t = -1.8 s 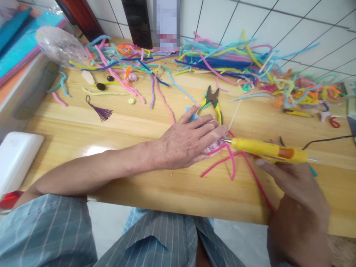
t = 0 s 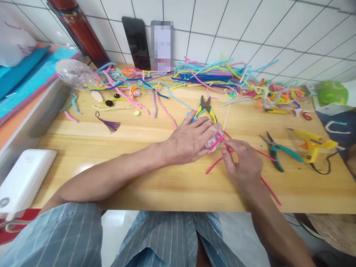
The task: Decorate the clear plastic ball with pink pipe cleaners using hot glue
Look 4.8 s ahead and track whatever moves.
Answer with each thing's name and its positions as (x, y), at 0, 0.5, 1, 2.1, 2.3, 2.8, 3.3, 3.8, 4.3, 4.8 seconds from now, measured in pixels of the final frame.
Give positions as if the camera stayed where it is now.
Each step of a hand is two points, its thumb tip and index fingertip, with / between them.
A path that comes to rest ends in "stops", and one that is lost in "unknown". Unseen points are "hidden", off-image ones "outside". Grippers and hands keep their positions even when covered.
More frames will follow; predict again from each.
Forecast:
clear plastic ball with blue ears: (212, 139) (212, 140) (213, 141) (212, 140) (212, 139) (212, 133) (213, 131) (223, 123) (212, 117) (206, 117)
pink pipe cleaner: (222, 139) (220, 140) (220, 140) (221, 139) (221, 139) (227, 135) (229, 133) (240, 125) (228, 121) (222, 122)
left hand: (214, 148)/(219, 128) (214, 148)/(221, 129) (215, 148)/(220, 130) (214, 150)/(220, 130) (215, 150)/(221, 130) (212, 126)/(213, 108) (197, 105)/(193, 102) (207, 123)/(204, 109) (211, 127)/(203, 110) (209, 124)/(200, 109)
right hand: (224, 148)/(222, 141) (223, 148)/(217, 139) (223, 148)/(217, 139) (208, 154)/(217, 136) (204, 155)/(217, 136) (208, 144)/(226, 130) (212, 140)/(227, 129) (226, 129)/(238, 121) (229, 120)/(226, 119) (223, 123)/(219, 121)

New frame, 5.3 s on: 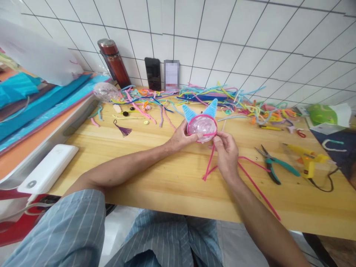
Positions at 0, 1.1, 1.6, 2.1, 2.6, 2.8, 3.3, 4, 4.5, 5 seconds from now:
clear plastic ball with blue ears: (202, 129) (206, 130) (209, 130) (209, 130) (210, 130) (210, 130) (211, 130) (207, 131) stops
pink pipe cleaner: (215, 134) (218, 138) (221, 138) (222, 138) (222, 138) (222, 138) (223, 138) (218, 139) stops
left hand: (204, 135)/(196, 125) (208, 147)/(201, 123) (203, 143)/(204, 126) (203, 145)/(207, 122) (203, 144)/(208, 122) (204, 144)/(207, 123) (206, 142)/(209, 121) (207, 140)/(202, 125) (208, 140)/(199, 125) (207, 144)/(198, 119)
right hand: (215, 135)/(214, 133) (219, 133)/(219, 138) (222, 132)/(222, 137) (223, 132)/(222, 136) (223, 132)/(222, 136) (223, 132)/(223, 137) (223, 131)/(223, 137) (219, 132)/(219, 138) (214, 135)/(216, 137) (214, 136)/(214, 136)

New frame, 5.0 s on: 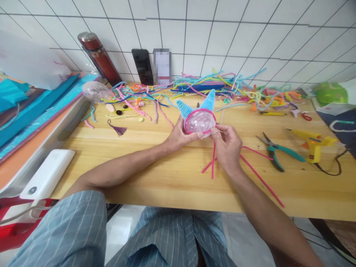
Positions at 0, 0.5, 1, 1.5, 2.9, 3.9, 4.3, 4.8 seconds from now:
left hand: (204, 136)/(194, 111) (203, 138)/(194, 107) (203, 139)/(197, 111) (201, 134)/(197, 113) (198, 128)/(198, 113) (200, 130)/(201, 114) (199, 128)/(203, 110) (200, 129)/(203, 115)
right hand: (211, 127)/(212, 127) (220, 125)/(215, 126) (222, 123)/(218, 129) (220, 124)/(223, 123) (241, 116)/(232, 124) (231, 129)/(238, 129) (236, 121)/(239, 131) (222, 125)/(218, 119)

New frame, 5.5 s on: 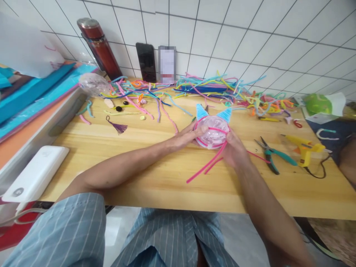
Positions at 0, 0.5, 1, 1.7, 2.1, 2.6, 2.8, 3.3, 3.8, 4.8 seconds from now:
clear plastic ball with blue ears: (212, 131) (223, 125) (217, 127) (217, 127) (217, 126) (218, 126) (216, 127) (210, 126) (200, 138) (202, 150)
pink pipe cleaner: (222, 143) (221, 136) (217, 136) (216, 136) (217, 137) (216, 138) (216, 136) (211, 134) (198, 137) (205, 144)
left hand: (208, 126)/(213, 122) (219, 147)/(212, 113) (217, 135)/(208, 118) (217, 136)/(206, 119) (217, 136)/(207, 118) (216, 136)/(210, 116) (216, 134)/(208, 117) (212, 126)/(206, 115) (202, 135)/(207, 132) (196, 159)/(217, 144)
right hand: (225, 132)/(214, 124) (234, 124)/(227, 120) (227, 125)/(221, 122) (223, 130)/(223, 125) (216, 135)/(221, 124) (217, 137)/(223, 126) (216, 136)/(220, 126) (212, 135)/(209, 126) (222, 140)/(219, 134) (204, 141)/(212, 140)

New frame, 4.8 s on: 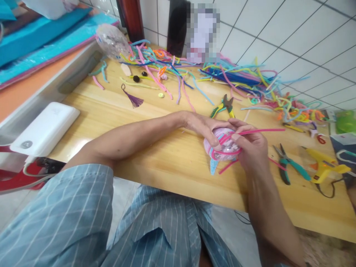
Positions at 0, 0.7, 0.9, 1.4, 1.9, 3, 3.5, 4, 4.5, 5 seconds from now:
clear plastic ball with blue ears: (222, 144) (222, 146) (222, 146) (223, 147) (223, 147) (226, 149) (232, 142) (230, 144) stops
pink pipe cleaner: (227, 138) (226, 140) (227, 140) (226, 140) (229, 140) (235, 141) (237, 140) stops
left hand: (215, 152)/(238, 141) (212, 151)/(240, 142) (217, 150)/(244, 141) (217, 152)/(250, 138) (218, 151)/(241, 144) (230, 151)/(241, 146) (241, 153)/(247, 137) (240, 151)/(248, 135) (242, 152)/(247, 136) (239, 150)/(242, 138)
right hand: (227, 135)/(235, 136) (226, 137)/(233, 139) (227, 137)/(235, 137) (232, 133)/(235, 128) (229, 136)/(234, 135) (234, 138)/(242, 138) (237, 135)/(245, 135) stops

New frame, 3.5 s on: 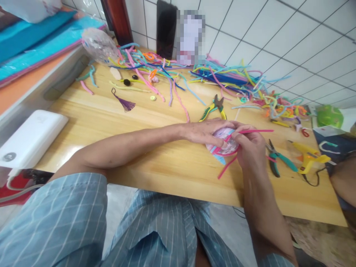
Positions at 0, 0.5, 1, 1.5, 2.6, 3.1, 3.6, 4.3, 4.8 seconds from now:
pink pipe cleaner: (229, 138) (227, 138) (228, 137) (228, 137) (228, 137) (227, 138) (233, 139) (233, 145) (233, 145)
left hand: (232, 151)/(237, 135) (231, 149)/(238, 133) (232, 150)/(237, 134) (230, 148)/(232, 136) (230, 143)/(228, 134) (225, 146)/(226, 134) (227, 150)/(232, 132) (226, 152)/(230, 136) (227, 155)/(233, 138)
right hand: (228, 133)/(236, 133) (226, 135)/(233, 135) (229, 134)/(235, 134) (226, 135)/(234, 134) (227, 134)/(234, 136) (227, 137)/(233, 136) (231, 139)/(237, 136) (232, 145)/(237, 145) (232, 144)/(236, 145)

